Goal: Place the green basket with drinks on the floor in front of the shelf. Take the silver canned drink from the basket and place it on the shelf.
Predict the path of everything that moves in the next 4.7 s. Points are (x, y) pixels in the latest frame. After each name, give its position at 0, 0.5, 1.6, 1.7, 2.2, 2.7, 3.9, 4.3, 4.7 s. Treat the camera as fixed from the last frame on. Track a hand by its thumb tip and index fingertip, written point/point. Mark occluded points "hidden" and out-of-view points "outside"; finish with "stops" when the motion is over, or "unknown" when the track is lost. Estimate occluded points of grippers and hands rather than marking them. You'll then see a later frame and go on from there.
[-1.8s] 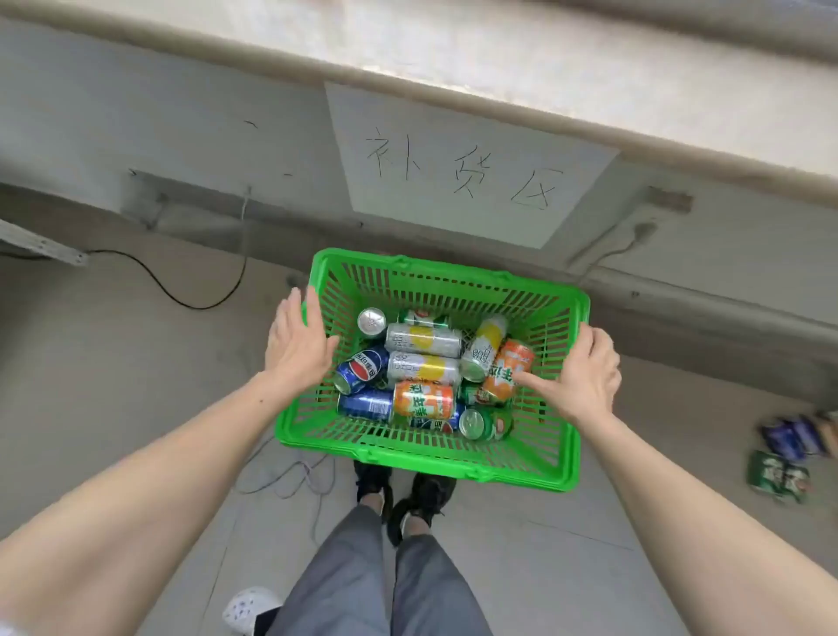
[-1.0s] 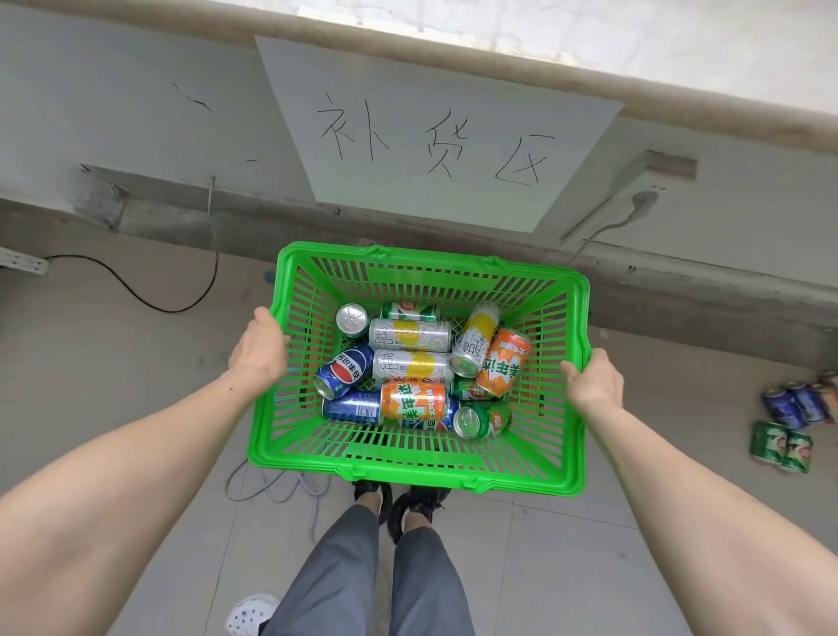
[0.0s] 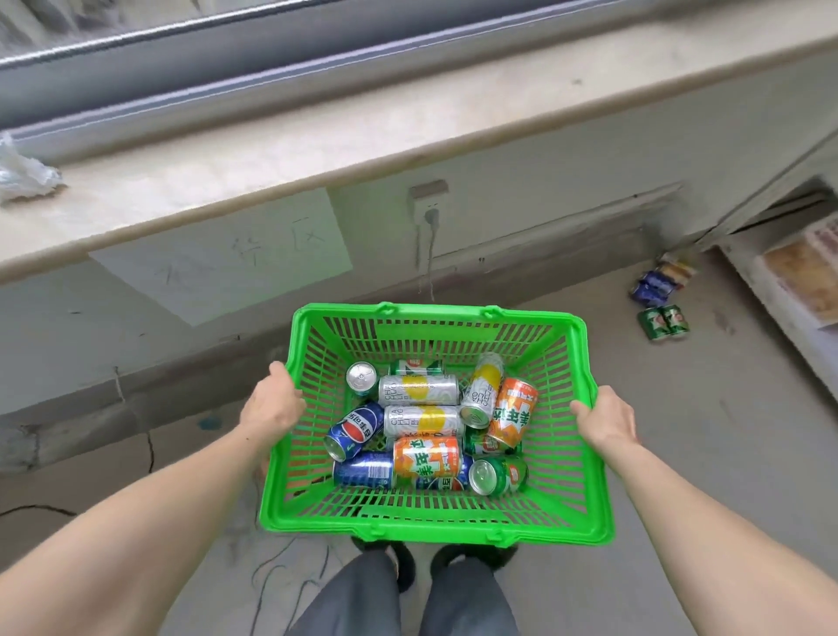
green plastic basket: (436, 426) (630, 438) outside outside outside outside (817, 427) stops
silver and yellow can: (481, 391) (481, 391) (481, 391) (481, 391) (481, 391) (481, 391) outside outside outside
left hand: (298, 391)/(282, 385) (503, 348)/(497, 339) outside outside outside (813, 345)/(811, 339) outside/(836, 393) outside outside
right hand: (575, 402)/(595, 404) (795, 471)/(815, 480) outside outside outside outside (829, 443)/outside outside outside

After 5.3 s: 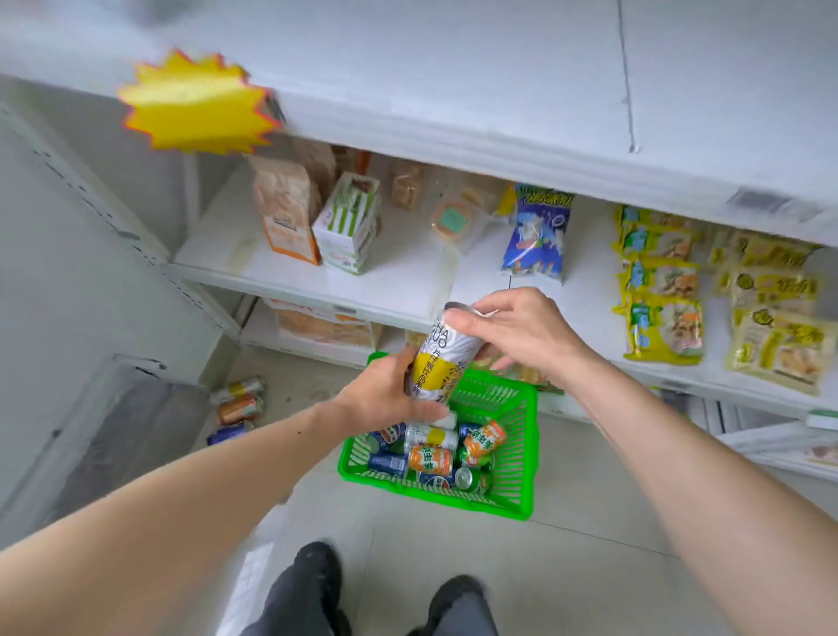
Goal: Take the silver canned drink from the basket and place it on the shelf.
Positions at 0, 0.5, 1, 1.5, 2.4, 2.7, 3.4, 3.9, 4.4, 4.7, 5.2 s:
silver and yellow can: (443, 357) hidden outside outside outside outside stops
left hand: (446, 411)/(434, 368) (391, 233)/(387, 162) (359, 6)/outside outside outside outside (346, 122)/(340, 75) (388, 329)/(378, 299) (413, 398)/(398, 395) (409, 416)/(398, 419) (424, 417)/(410, 414)
right hand: (444, 318)/(460, 316) (351, 69)/(400, 13) outside outside outside outside (411, 47)/(427, 48) (452, 294)/(461, 282) (448, 392)/(457, 380) (440, 416)/(450, 399) (444, 412)/(454, 413)

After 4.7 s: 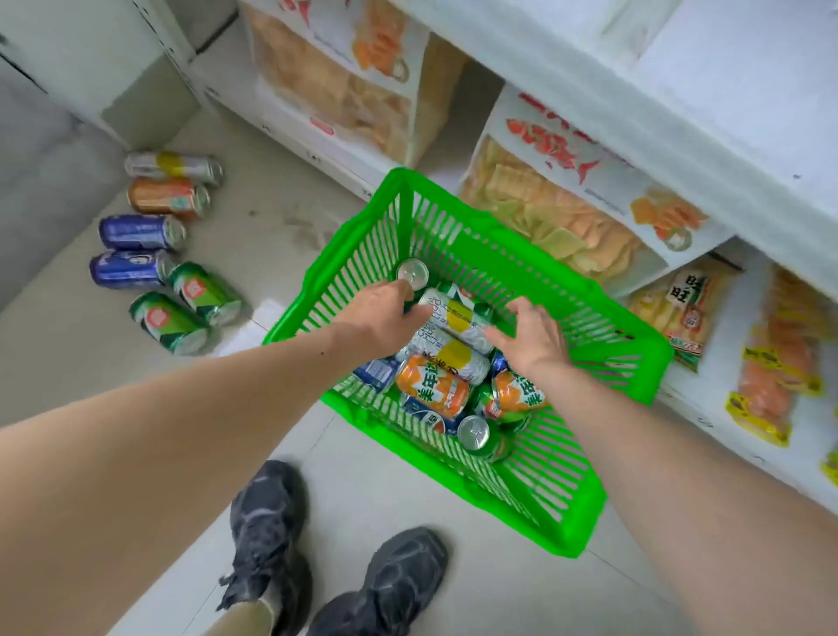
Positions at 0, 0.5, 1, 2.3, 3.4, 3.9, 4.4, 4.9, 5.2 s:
left hand: (428, 305)/(406, 304) (450, 319)/(429, 306) (441, 299)/(431, 279) unknown
right hand: (481, 327)/(509, 307) (482, 323)/(496, 331) (471, 341)/(490, 329) unknown

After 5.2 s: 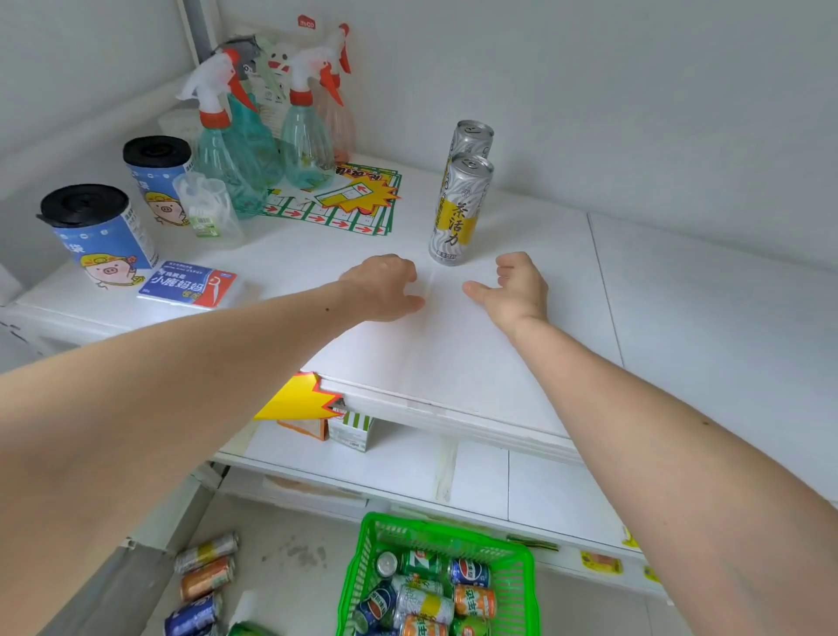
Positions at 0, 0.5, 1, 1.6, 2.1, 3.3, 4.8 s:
silver and yellow can: (424, 605) (424, 605) (424, 605) (424, 605) (423, 597) (415, 579) (460, 324)
left hand: (424, 294)/(412, 270) (463, 398)/(449, 372) (418, 555)/(407, 532) (408, 603)/(397, 591) (404, 603)/(399, 604) (393, 572)/(386, 562) (460, 252)/(438, 238)
right hand: (464, 285)/(497, 265) (517, 397)/(529, 378) (471, 551)/(480, 530) (436, 596)/(448, 581) (433, 606)/(445, 593) (435, 611)/(437, 580) (448, 377)/(456, 335)

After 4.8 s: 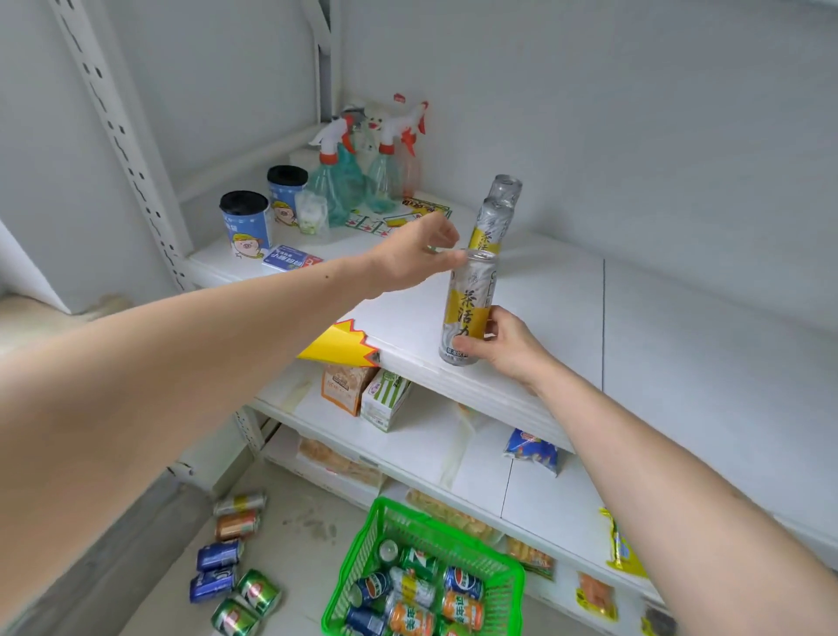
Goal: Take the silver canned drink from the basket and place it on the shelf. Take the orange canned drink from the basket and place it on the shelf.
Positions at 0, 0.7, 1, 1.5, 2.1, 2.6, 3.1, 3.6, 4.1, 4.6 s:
silver and yellow can: (467, 308) (474, 274) stops
left hand: (466, 250)/(456, 242) (427, 300)/(418, 286) (428, 301)/(419, 290) (429, 306)/(420, 295) (437, 322)/(433, 309) (402, 460)/(403, 445) (403, 544)/(398, 534) (389, 596)/(383, 597) (399, 607)/(392, 615) (397, 602)/(393, 612)
right hand: (453, 341)/(465, 319) (455, 306)/(472, 285) (454, 303)/(471, 280) (452, 301)/(471, 281) (480, 330)/(504, 312) (467, 469)/(487, 457) (466, 551)/(477, 537) (427, 607)/(437, 593) outside/(424, 619) (421, 631)/(427, 610)

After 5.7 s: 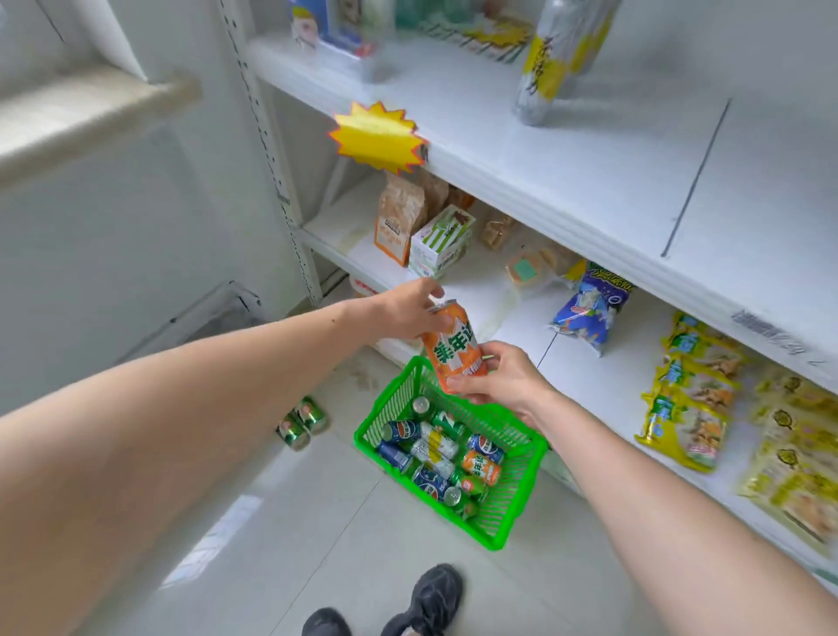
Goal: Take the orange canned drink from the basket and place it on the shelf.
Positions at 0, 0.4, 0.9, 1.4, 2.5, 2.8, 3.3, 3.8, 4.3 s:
orange soda can: (453, 348) (535, 279) (715, 152) (777, 116) (759, 74) (743, 68) (742, 64) stops
left hand: (452, 323)/(440, 295) (541, 244)/(522, 235) (723, 105)/(713, 57) (807, 69)/(773, 29) (697, 137)/(672, 128) (695, 138)/(671, 132) (692, 141)/(670, 135) (679, 150)/(660, 140) (639, 183)/(632, 171)
right hand: (447, 392)/(463, 361) (511, 338)/(533, 298) (653, 222)/(689, 189) (703, 179)/(730, 157) (709, 106)/(747, 95) (693, 98)/(733, 90) (690, 99)/(735, 92) (721, 128)/(764, 117) (687, 204)/(713, 188)

